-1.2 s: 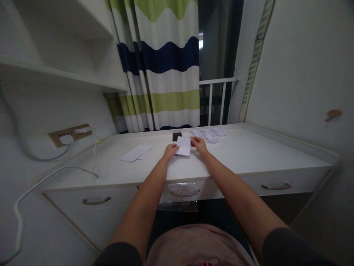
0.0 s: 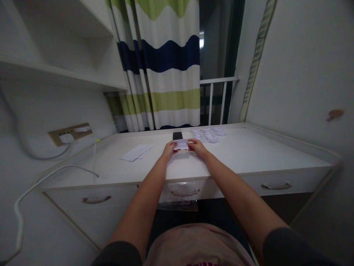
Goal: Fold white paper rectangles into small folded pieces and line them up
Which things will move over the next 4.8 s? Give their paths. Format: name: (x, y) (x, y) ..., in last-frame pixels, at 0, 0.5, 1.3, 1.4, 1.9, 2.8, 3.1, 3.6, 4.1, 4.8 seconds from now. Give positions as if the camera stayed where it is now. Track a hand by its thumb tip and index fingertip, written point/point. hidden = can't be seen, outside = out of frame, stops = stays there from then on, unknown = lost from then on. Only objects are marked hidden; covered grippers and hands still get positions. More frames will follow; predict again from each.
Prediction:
left hand: (178, 144)/(180, 142) (176, 143)/(182, 143) (182, 145)/(181, 144) (182, 145)/(181, 144) (181, 145)/(180, 144) (181, 145)/(180, 143) (182, 147)/(182, 145) (182, 147)/(182, 147) stops

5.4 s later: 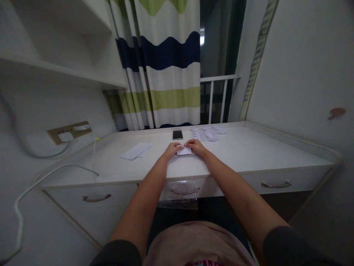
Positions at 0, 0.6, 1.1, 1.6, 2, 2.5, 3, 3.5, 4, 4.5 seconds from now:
left hand: (185, 148)/(183, 149) (184, 146)/(183, 147) (183, 143)/(181, 147) (182, 141)/(181, 146) (184, 144)/(181, 150) (181, 143)/(180, 143) (178, 144)/(178, 142) (180, 142)/(179, 142) (185, 144)/(182, 144) (186, 145)/(184, 142)

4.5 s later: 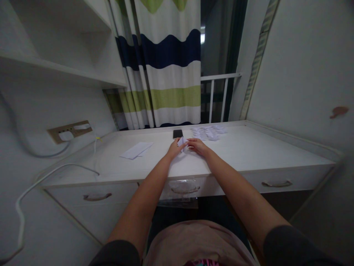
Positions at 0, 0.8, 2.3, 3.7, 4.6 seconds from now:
left hand: (187, 144)/(184, 141) (181, 143)/(182, 141) (178, 143)/(178, 144) (179, 140)/(178, 141) (183, 141)/(181, 139)
right hand: (185, 144)/(185, 142) (186, 143)/(187, 143) (183, 144)/(179, 144) (180, 148)/(177, 147) (183, 143)/(186, 142)

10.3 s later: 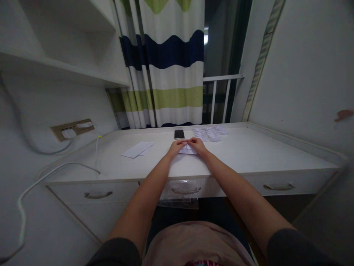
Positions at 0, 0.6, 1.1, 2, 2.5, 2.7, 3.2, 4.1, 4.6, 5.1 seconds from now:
left hand: (187, 143)/(188, 140) (189, 145)/(185, 148) (189, 146)/(186, 149) (189, 146)/(185, 150) (188, 144)/(185, 149) (188, 144)/(185, 149) (187, 143)/(185, 149) (187, 141)/(187, 145) (187, 142)/(186, 141) (189, 147)/(191, 146)

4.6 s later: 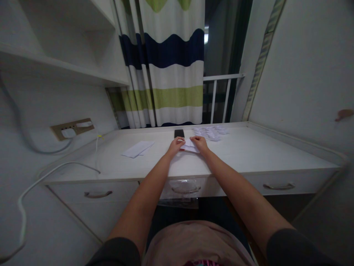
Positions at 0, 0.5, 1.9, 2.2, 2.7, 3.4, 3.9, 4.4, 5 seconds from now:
white paper sheet: (189, 146) (189, 149) (181, 140) (181, 140) (183, 145) (182, 147) (182, 147) (182, 146) (186, 144)
left hand: (187, 141)/(186, 141) (190, 147)/(191, 146) (178, 139)/(180, 138) (178, 139)/(180, 138) (183, 141)/(183, 141) (183, 142)/(184, 142) (183, 141)/(184, 142) (183, 141)/(184, 142) (187, 142)/(187, 140)
right hand: (190, 137)/(190, 141) (187, 140)/(187, 144) (188, 137)/(186, 135) (188, 139)/(186, 135) (187, 145)/(184, 141) (184, 146)/(182, 144) (184, 146)/(182, 145) (184, 145)/(183, 145) (187, 140)/(187, 141)

